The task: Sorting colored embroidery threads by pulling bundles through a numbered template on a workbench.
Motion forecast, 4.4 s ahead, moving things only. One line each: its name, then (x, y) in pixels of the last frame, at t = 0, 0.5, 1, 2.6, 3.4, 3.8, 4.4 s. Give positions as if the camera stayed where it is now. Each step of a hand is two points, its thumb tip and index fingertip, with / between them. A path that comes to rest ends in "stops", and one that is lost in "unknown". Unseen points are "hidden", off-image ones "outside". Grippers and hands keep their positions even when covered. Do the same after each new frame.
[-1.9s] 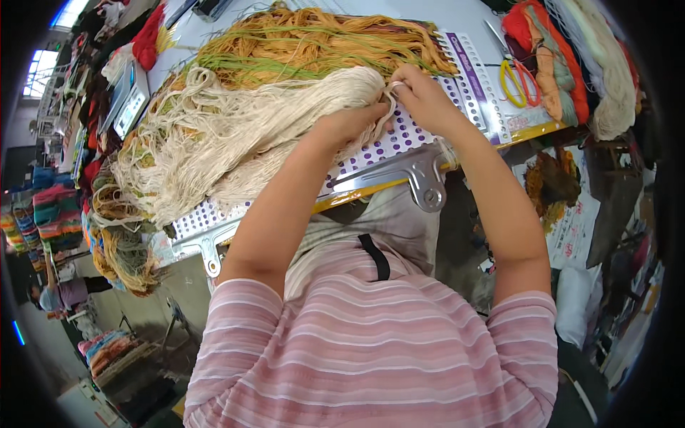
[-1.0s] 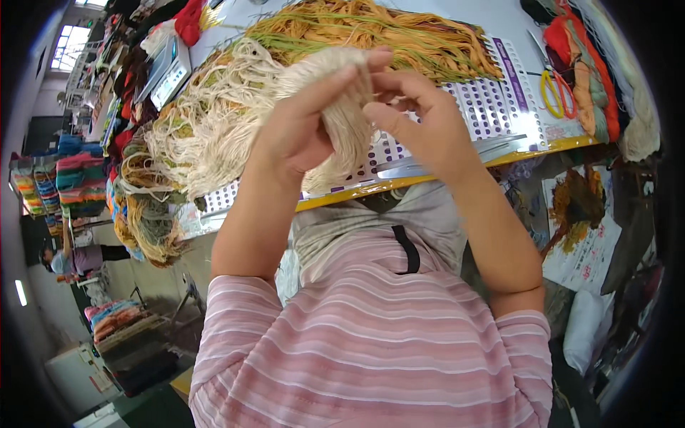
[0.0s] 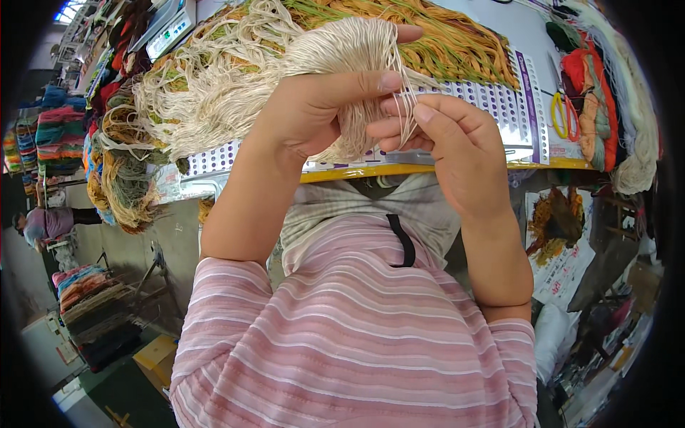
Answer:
large cream thread hank: (334, 56) (346, 60) (338, 59) (302, 35) (355, 69) (349, 52) (362, 45)
small cream thread bundle: (407, 109) (430, 81) (428, 84) (600, 189) (516, 129) (434, 71) (458, 87)
left hand: (394, 78)/(408, 34) (382, 46)/(420, 45) (374, 51)/(416, 49) (376, 38)/(389, 27) (454, 91)/(451, 100) (385, 27)/(394, 34) (398, 41)/(398, 46)
right hand: (422, 108)/(391, 105) (425, 91)/(406, 68) (409, 89)/(398, 76) (592, 116)/(582, 103) (467, 99)/(464, 94) (471, 97)/(473, 98) (469, 98)/(470, 92)

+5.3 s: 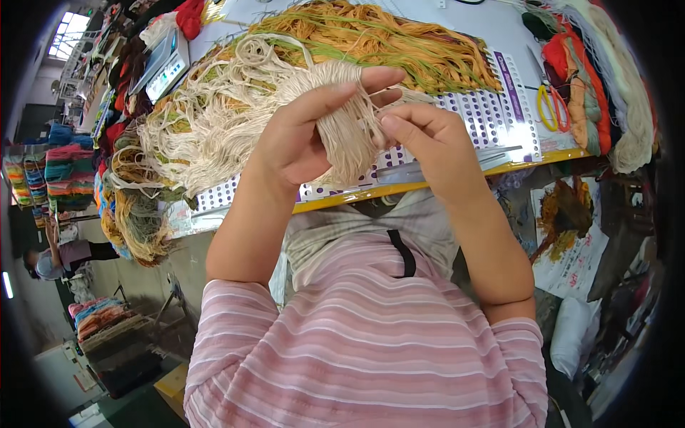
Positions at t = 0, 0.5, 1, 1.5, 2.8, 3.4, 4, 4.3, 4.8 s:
large cream thread hank: (326, 91) (311, 99) (315, 108) (318, 109) (304, 116) (206, 123) (344, 93) (347, 95) (325, 85)
small cream thread bundle: hidden (387, 142) (389, 157) (391, 155) (436, 112) (621, 205) (511, 121) (510, 123) (431, 91)
left hand: (347, 82)/(392, 73) (371, 126)/(363, 54) (368, 134)/(368, 72) (369, 130)/(377, 74) (294, 138)/(343, 102) (134, 105)/(143, 86) (446, 104)/(449, 113) (448, 103)/(446, 114) (371, 56)/(382, 60)
right hand: (388, 120)/(378, 124) (393, 146)/(382, 141) (403, 150)/(384, 156) (404, 155)/(387, 160) (499, 128)/(483, 124) unknown

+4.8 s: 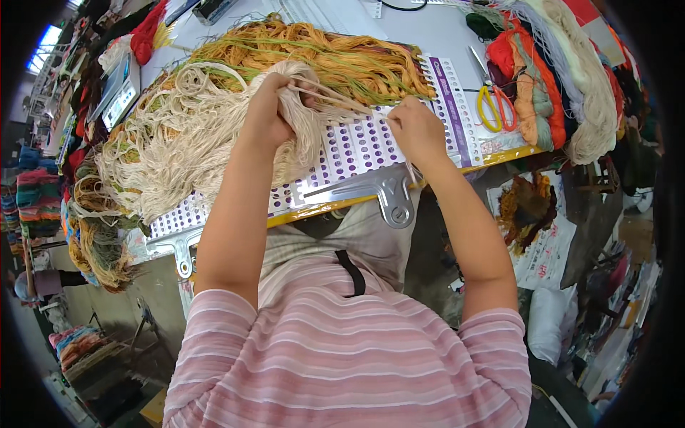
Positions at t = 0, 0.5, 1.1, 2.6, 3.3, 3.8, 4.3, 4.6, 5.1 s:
large cream thread hank: (252, 112) (288, 114) (196, 113) (208, 152) (209, 151) (205, 145) (211, 151) (180, 150) (240, 106)
small cream thread bundle: (359, 107) (398, 120) (326, 107) hidden hidden hidden hidden hidden hidden
small cream thread bundle: hidden hidden hidden (270, 188) (272, 175) (265, 165) (296, 159) (498, 118) (565, 183)
left hand: (295, 78)/(306, 81) (378, 113)/(374, 115) (164, 50)/(166, 50) (250, 171)/(262, 102) (253, 189)/(256, 98) (248, 185)/(255, 93) (217, 191)/(266, 134) (98, 142)/(96, 138) (305, 72)/(320, 72)
right hand: (393, 122)/(396, 118) (391, 111)/(388, 106) (383, 111)/(390, 110) (283, 186)/(278, 181) (285, 181)/(279, 179) (274, 187)/(275, 173) (325, 179)/(325, 183) (583, 158)/(578, 149) (520, 98)/(509, 90)

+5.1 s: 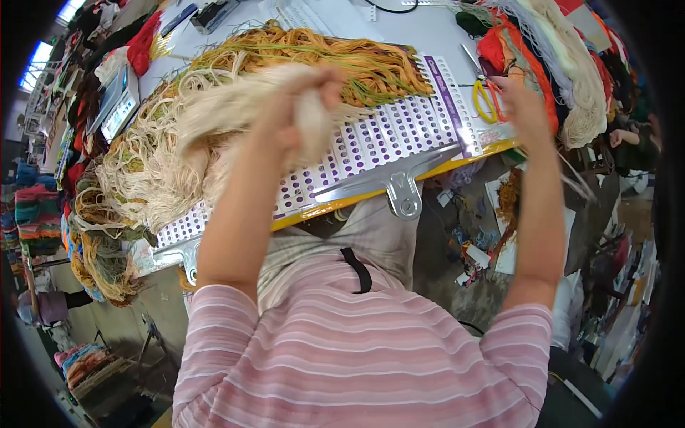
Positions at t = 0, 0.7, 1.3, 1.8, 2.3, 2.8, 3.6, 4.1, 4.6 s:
large cream thread hank: (252, 107) (294, 110) (299, 107) (279, 101) (318, 104) (211, 114) (242, 138) (235, 146) (236, 149)
small cream thread bundle: (562, 166) (452, 122) (453, 125) (370, 100) (412, 117) (348, 105) hidden hidden hidden
small cream thread bundle: hidden hidden hidden hidden hidden hidden (301, 147) (300, 169) (304, 177)
left hand: (315, 72)/(328, 73) (386, 107)/(391, 120) (391, 110)/(391, 120) (321, 70)/(333, 70) (385, 103)/(385, 103) (173, 54)/(176, 52) (291, 147)/(297, 89) (278, 158)/(282, 95) (283, 162)/(286, 102)
right hand: (514, 89)/(503, 83) (400, 107)/(401, 107) (404, 118)/(401, 110) (409, 110)/(410, 109) (411, 109)/(405, 98) (404, 105)/(405, 105) (325, 158)/(314, 161) (322, 170)/(308, 169) (327, 180)/(308, 176)

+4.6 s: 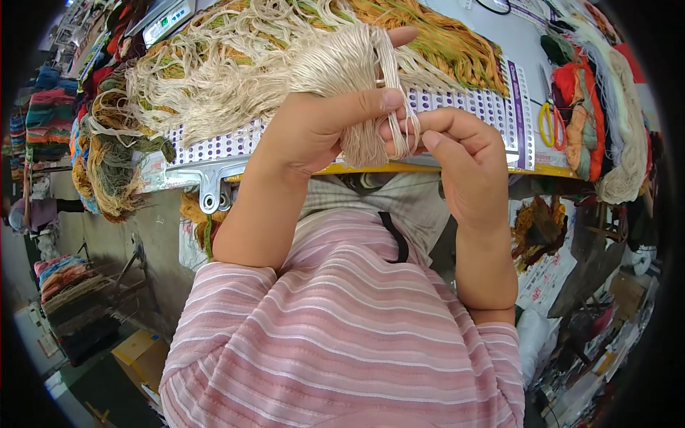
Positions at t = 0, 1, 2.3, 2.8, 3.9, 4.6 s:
large cream thread hank: (337, 64) (334, 72) (347, 63) (383, 83) (391, 60) (391, 59)
small cream thread bundle: (405, 123) (405, 121) (418, 118) (453, 111) (529, 143) (483, 99)
left hand: (400, 97)/(406, 40) (397, 116)/(397, 47) (395, 99)/(409, 43) (394, 117)/(420, 109) (474, 96)/(474, 103) (471, 94)/(467, 101)
right hand: (425, 136)/(406, 124) (412, 141)/(407, 137) (419, 142)/(420, 141) (484, 122)/(475, 126) (483, 95)/(481, 98) (484, 107)/(482, 101)

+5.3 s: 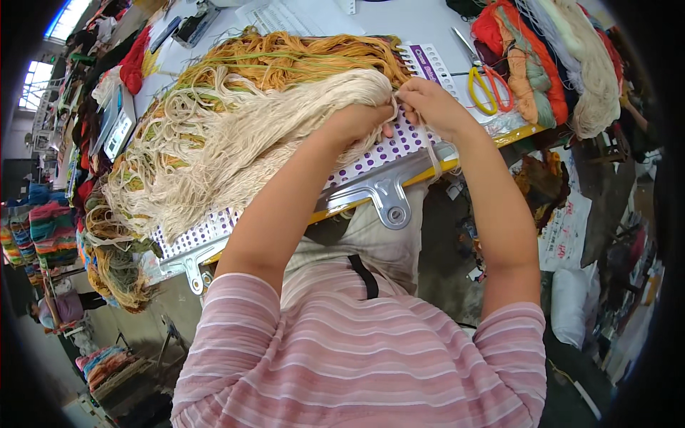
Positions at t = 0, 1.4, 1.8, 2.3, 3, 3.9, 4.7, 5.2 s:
large cream thread hank: (300, 107) (222, 163) (213, 182) (213, 193) (218, 188) (224, 177) (219, 177) (176, 169)
small cream thread bundle: hidden hidden (284, 205) (283, 204) (286, 207) (292, 186) (298, 164) (555, 182)
left hand: (390, 109)/(397, 114) (247, 172)/(273, 115) (260, 211)/(257, 123) (235, 223)/(264, 138) (248, 214)/(268, 138) (257, 197)/(272, 132) (244, 204)/(271, 134) (94, 166)/(95, 149)
right hand: (401, 98)/(398, 99) (296, 195)/(288, 191) (298, 201)/(296, 197) (302, 209)/(292, 208) (301, 209)/(289, 206) (291, 205)/(295, 206) (328, 194)/(324, 197) (624, 180)/(622, 168)

